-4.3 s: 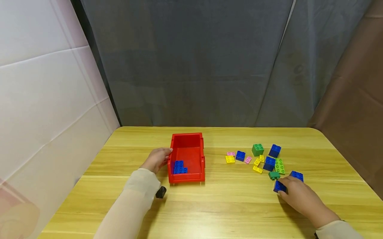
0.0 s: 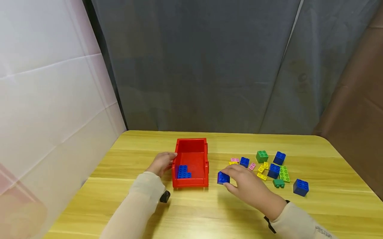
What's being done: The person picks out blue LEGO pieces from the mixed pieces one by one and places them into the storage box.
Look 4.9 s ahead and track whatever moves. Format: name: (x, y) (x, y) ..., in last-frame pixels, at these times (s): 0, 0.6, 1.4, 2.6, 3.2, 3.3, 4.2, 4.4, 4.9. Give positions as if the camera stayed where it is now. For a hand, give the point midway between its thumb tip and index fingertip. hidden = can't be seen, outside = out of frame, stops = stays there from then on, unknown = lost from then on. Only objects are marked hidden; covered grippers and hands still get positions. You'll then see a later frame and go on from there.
blue square LEGO brick: (223, 178) (208, 177) (196, 172) (193, 170) stops
right hand: (214, 178) (198, 177) (186, 173) (185, 171) (186, 173) stops

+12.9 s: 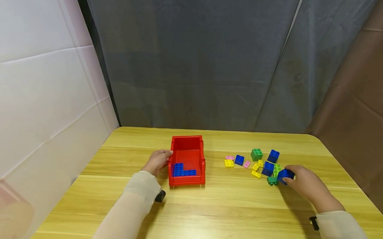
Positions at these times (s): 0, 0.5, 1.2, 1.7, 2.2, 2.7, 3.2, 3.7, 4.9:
tall blue LEGO brick: (285, 177) (273, 170) (254, 165) (242, 166) (234, 168) (224, 169) (216, 168) (205, 167) (191, 162)
right hand: (274, 174) (262, 168) (246, 164) (234, 166) (226, 167) (215, 168) (207, 168) (196, 166) (181, 161)

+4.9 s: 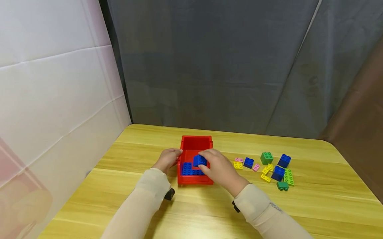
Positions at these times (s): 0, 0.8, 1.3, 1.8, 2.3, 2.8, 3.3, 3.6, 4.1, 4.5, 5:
tall blue LEGO brick: (200, 161) (196, 161) stops
right hand: (190, 160) (187, 161) (186, 162) (185, 163) (184, 163) (184, 164) (183, 164) (182, 165) (185, 157) (200, 154) unknown

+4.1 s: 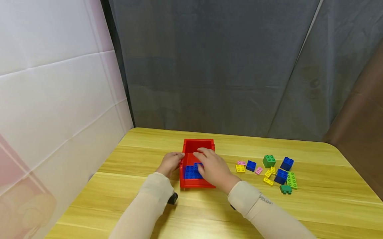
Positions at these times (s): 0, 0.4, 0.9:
right hand: (188, 160) (203, 157) unknown

